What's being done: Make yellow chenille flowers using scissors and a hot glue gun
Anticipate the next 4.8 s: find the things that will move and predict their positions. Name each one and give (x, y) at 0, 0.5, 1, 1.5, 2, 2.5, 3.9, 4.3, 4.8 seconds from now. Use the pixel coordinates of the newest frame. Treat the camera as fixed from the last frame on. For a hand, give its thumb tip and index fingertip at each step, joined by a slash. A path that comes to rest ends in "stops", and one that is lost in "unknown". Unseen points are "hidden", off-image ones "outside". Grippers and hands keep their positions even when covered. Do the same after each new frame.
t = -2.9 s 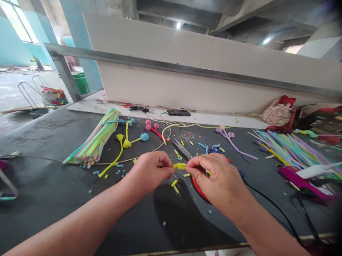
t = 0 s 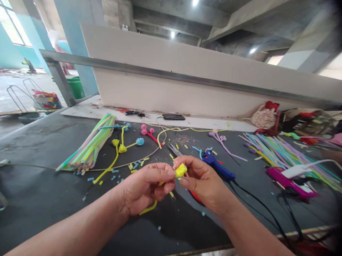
yellow chenille flower with stem: (180, 171) (181, 162) (176, 160) (166, 154) (172, 163) (176, 173) (176, 172) stops
short yellow chenille piece: (169, 186) (169, 186) (169, 186) (169, 186) (180, 168) (179, 175) hidden hidden hidden
left hand: (175, 173)/(172, 179) (178, 170)/(175, 168) (173, 163)/(174, 164) (165, 156)/(165, 158) (170, 164)/(171, 165) (171, 174)/(176, 174) (178, 175)/(173, 178) (179, 174)/(175, 176) (175, 168)/(175, 167)
right hand: (180, 181)/(178, 168) (179, 169)/(180, 162) (176, 172)/(174, 165) (175, 185)/(168, 186) (188, 167)/(187, 173) (189, 174)/(185, 181) (179, 173)/(176, 171) (180, 170)/(180, 175) (182, 168)/(183, 173)

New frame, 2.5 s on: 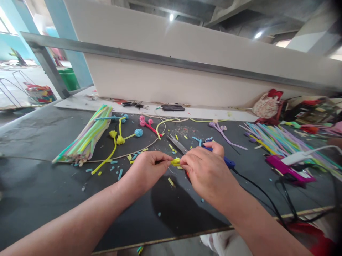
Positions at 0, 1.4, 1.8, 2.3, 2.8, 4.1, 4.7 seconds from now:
yellow chenille flower with stem: (175, 162) (176, 160) (175, 160) (175, 158) (175, 159) (160, 138) (164, 143)
left hand: (171, 163)/(175, 163) (178, 164)/(172, 167) (178, 162)/(175, 165) (175, 157)/(175, 156) (176, 161)/(173, 160) (155, 139)/(152, 147) (161, 145)/(157, 149)
right hand: (189, 163)/(184, 170) (179, 161)/(175, 160) (179, 159)/(180, 164) (182, 156)/(183, 162) (182, 158)/(182, 163) (156, 167)/(155, 172) (169, 163)/(168, 164)

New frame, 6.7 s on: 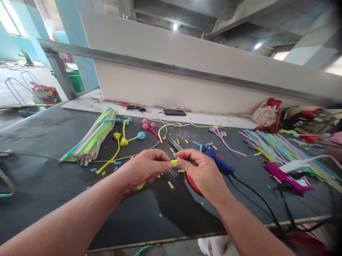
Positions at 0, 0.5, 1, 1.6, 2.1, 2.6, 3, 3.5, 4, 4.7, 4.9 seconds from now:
yellow chenille flower with stem: (174, 163) (174, 160) (173, 155) (176, 156) (174, 159) (159, 139) (163, 143) (170, 154) (172, 160) stops
short yellow chenille piece: hidden hidden hidden hidden hidden (152, 170) (160, 175) (177, 162) (175, 160) hidden hidden
left hand: (176, 163)/(168, 167) (173, 161)/(167, 164) (166, 159)/(165, 162) (171, 159)/(172, 161) (169, 161)/(169, 165) (159, 141)/(152, 147) (162, 145)/(155, 151) (166, 155)/(163, 158) (168, 161)/(167, 164) (172, 162)/(167, 165) (171, 161)/(167, 165)
right hand: (177, 160)/(176, 158) (185, 153)/(177, 152) (179, 154)/(175, 165) (178, 157)/(177, 164) (176, 157)/(173, 170) (159, 169)/(150, 169) (164, 169)/(156, 171) (181, 161)/(179, 164) (181, 159)/(180, 164) (180, 160)/(179, 164) (180, 160)/(179, 161)

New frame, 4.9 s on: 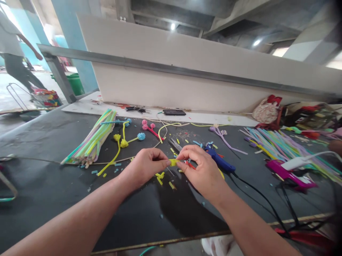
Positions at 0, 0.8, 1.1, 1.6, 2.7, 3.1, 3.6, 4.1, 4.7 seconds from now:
yellow chenille flower with stem: (173, 163) (175, 162) (174, 163) (177, 160) (177, 160) (176, 163) (165, 147) (165, 147) (168, 145)
left hand: (171, 161)/(167, 165) (173, 162)/(172, 165) (173, 162)/(171, 166) (174, 159)/(168, 168) (178, 165)/(174, 171) (178, 167)/(177, 169) (165, 152)/(163, 156) stops
right hand: (180, 160)/(180, 161) (177, 160)/(178, 161) (177, 158)/(176, 155) (180, 162)/(176, 154) (181, 158)/(177, 157) (178, 160)/(177, 161) (223, 148)/(219, 146) (217, 161)/(216, 154) (213, 158)/(205, 157)

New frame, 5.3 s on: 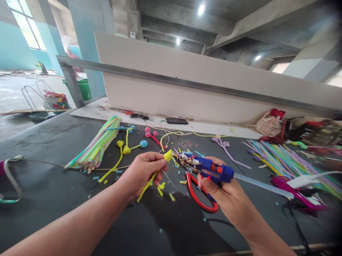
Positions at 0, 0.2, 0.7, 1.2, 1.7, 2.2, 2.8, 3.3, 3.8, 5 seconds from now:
blue hot glue gun: (209, 169) (206, 170) (208, 169) (208, 172) (213, 173) (211, 174) (212, 173) (215, 174) (214, 174) (237, 163)
left hand: (169, 161)/(165, 165) (170, 161)/(165, 166) (169, 160)/(165, 163) (168, 160)/(164, 165) (167, 160)/(165, 163) (161, 160)/(165, 157) (162, 161)/(165, 161) (162, 162)/(166, 158) (163, 162)/(166, 160) (164, 163)/(165, 161)
right hand: (203, 176)/(201, 163) (199, 178)/(200, 163) (200, 176)/(202, 164) (201, 178)/(202, 164) (201, 177)/(203, 163) (202, 178)/(203, 165) (201, 176)/(202, 164) (204, 177)/(204, 165) (201, 177)/(202, 165) (229, 162)/(222, 166)

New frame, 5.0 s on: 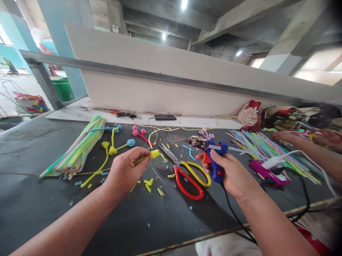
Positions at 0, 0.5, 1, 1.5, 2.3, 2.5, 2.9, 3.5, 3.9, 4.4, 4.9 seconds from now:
yellow chenille flower with stem: (154, 154) (160, 160) (168, 180) (170, 179) (170, 176) (169, 177) (157, 154) (153, 148) (155, 152) (156, 158) (157, 161)
blue hot glue gun: (211, 151) (208, 166) stops
left hand: (149, 159)/(150, 157) (158, 164)/(156, 161) (167, 183)/(169, 182) (165, 183)/(171, 177) (161, 180)/(168, 179) (162, 179)/(166, 178) (155, 160)/(154, 154) (148, 152)/(149, 155) (152, 156)/(147, 159) (152, 162)/(149, 164) (151, 164)/(149, 166)
right hand: (209, 152)/(204, 156) (214, 159)/(224, 171) (174, 174)/(173, 180) (177, 171)/(177, 177) (182, 172)/(173, 172) (182, 175)/(173, 177) (173, 169)/(167, 170) (141, 183)/(139, 183) (154, 174)/(151, 179) (171, 162)/(171, 169) (170, 172)/(166, 166)

